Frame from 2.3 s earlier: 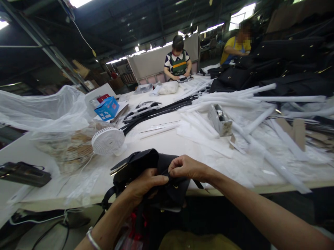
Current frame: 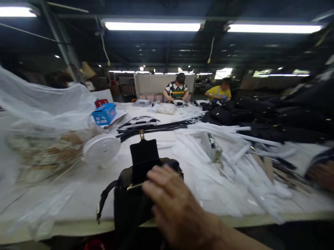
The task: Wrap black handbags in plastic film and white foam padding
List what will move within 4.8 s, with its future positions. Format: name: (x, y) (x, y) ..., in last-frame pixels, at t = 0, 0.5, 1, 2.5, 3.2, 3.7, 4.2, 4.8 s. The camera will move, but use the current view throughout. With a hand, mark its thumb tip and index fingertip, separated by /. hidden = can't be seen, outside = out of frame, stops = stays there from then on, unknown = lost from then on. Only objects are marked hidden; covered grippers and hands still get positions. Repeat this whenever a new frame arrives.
black handbag with strap and gold clasp: (142, 194) (151, 180) (162, 163) (153, 169) (140, 175) (139, 175) stops
clear plastic film sleeve: hidden hidden hidden (127, 213) outside outside outside outside
right hand: (161, 211)/(146, 190) (192, 229)/(195, 234) (320, 179)/(326, 191) (182, 217)/(171, 222) (128, 229)/(123, 215) (126, 231)/(130, 236) (143, 212)/(140, 206) (139, 234)/(132, 239)

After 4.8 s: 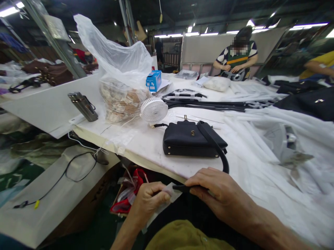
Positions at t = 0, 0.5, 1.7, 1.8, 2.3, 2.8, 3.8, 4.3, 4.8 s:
clear plastic film sleeve: (163, 203) (165, 199) (153, 196) (148, 199) (152, 186) (154, 170) (161, 162) (166, 156) (168, 156)
left hand: (170, 193)/(170, 201) (170, 184)/(164, 200) (164, 160)/(168, 173) (162, 155)/(168, 168) (172, 149)/(173, 161) (180, 132)/(179, 140) (174, 138)/(173, 152) (170, 139)/(174, 155) (171, 135)/(178, 149)
right hand: (194, 187)/(188, 188) (188, 169)/(186, 171) (167, 147)/(171, 151) (163, 151)/(165, 154) (177, 150)/(175, 153) (180, 134)/(178, 136) (191, 135)/(188, 135) (189, 137)/(186, 138) (189, 138)/(186, 141)

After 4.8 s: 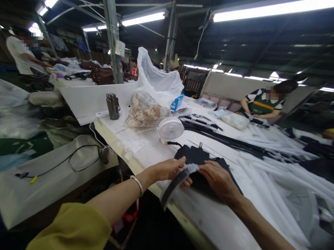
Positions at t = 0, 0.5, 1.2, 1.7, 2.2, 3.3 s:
clear plastic film sleeve: (176, 181) (166, 192) (168, 191) (172, 157) (182, 159) (189, 140)
left hand: (185, 159)/(188, 177) (181, 170)/(180, 179) (178, 172)/(177, 181) (182, 150)/(181, 155) unknown
right hand: (202, 169)/(198, 170) (197, 171)/(192, 174) (197, 169)/(193, 171) (221, 153)/(220, 158) (208, 155)/(203, 140) (208, 146)/(209, 150)

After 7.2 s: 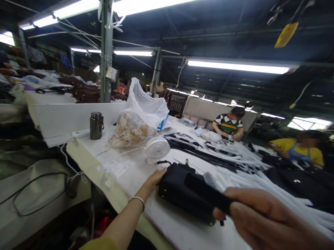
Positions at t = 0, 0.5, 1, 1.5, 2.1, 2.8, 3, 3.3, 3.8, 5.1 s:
black handbag with strap and gold clasp: (187, 193) (191, 205) (192, 214) (195, 226) (197, 232) (196, 227) (195, 228) (195, 231) (200, 231) outside
clear plastic film sleeve: (211, 181) (206, 198) (201, 216) (194, 237) (187, 238) (182, 236) hidden hidden hidden outside

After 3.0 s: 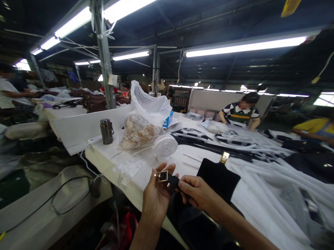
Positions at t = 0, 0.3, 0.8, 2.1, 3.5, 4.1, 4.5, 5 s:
black handbag with strap and gold clasp: (208, 219) (207, 221) (212, 221) (213, 241) (222, 232) (215, 240) (214, 242) (213, 239)
clear plastic film sleeve: hidden hidden hidden outside (226, 246) (232, 238) (234, 240) (231, 231)
left hand: (156, 169)/(164, 166) (166, 173)/(172, 173) (193, 179)/(195, 185) (202, 197)/(197, 210) (207, 198)/(197, 210) (204, 198)/(192, 210) (205, 200)/(196, 213) (197, 194)/(194, 210)
right hand: (177, 181)/(178, 192) (177, 179)/(178, 189) (181, 167)/(177, 168) (236, 170)/(228, 168) (227, 188)/(219, 192) (260, 179)/(250, 185) (243, 190)/(237, 194) (243, 190)/(239, 193)

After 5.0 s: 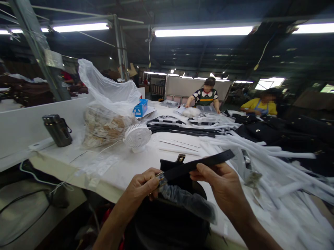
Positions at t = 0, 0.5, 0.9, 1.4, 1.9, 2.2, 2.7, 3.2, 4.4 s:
black handbag with strap and gold clasp: (172, 214) (175, 219) (174, 220) (173, 218) (168, 221) (169, 216) (179, 198) (165, 218) (170, 217)
clear plastic film sleeve: (188, 201) (182, 200) (179, 199) (169, 174) (164, 180) (176, 171) (193, 175) hidden (188, 191)
left hand: (160, 178)/(159, 193) (169, 181)/(165, 192) (168, 180)/(164, 193) (166, 173)/(165, 186) (134, 172)/(138, 187) (131, 180)/(137, 180) (173, 177)/(175, 176) (165, 170)/(163, 164) (169, 190)/(166, 177)
right hand: (197, 164)/(196, 166) (178, 178)/(179, 173) (176, 184)/(175, 178) (172, 174)/(171, 164) (167, 192)/(162, 169) (186, 174)/(181, 168) (118, 242)/(113, 211) (131, 198)/(121, 153) (166, 183)/(176, 189)

